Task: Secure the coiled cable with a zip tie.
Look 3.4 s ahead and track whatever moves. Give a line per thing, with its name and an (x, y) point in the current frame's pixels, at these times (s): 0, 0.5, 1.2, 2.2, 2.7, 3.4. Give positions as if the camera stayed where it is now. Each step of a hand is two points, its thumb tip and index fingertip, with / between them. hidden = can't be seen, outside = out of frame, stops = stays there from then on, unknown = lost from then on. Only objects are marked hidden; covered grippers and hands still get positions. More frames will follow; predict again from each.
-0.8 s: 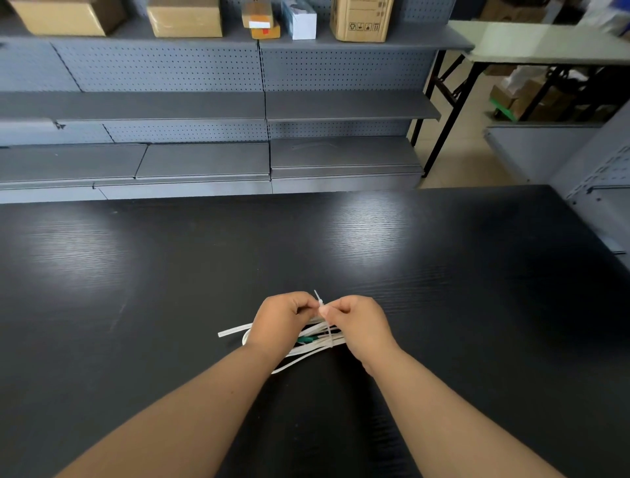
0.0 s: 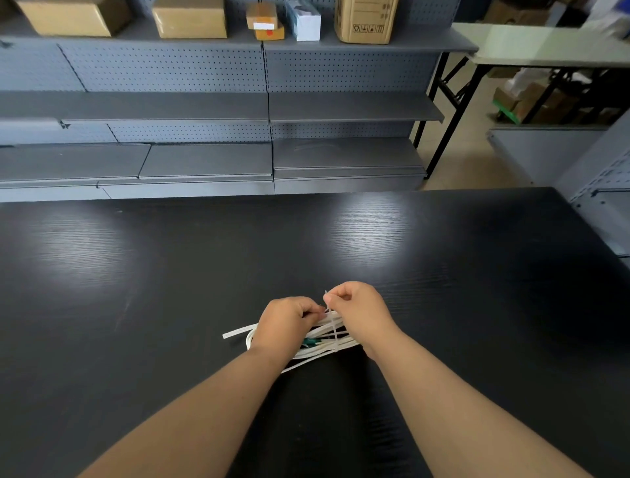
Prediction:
white zip tie: (332, 319) (332, 320) (332, 312) (333, 304) (335, 291) (336, 291)
coiled white cable: (311, 342) (312, 342) (316, 338) (315, 330) (314, 322) (312, 320)
left hand: (323, 310)/(326, 311) (323, 312)/(330, 314) (323, 313)/(330, 321) (337, 333)/(335, 321) (339, 318)/(333, 301) (333, 320)/(320, 333)
right hand: (324, 293)/(320, 296) (328, 292)/(322, 292) (336, 279)/(329, 282) (339, 277)/(332, 282) (339, 265)/(333, 271) (342, 266)/(334, 271)

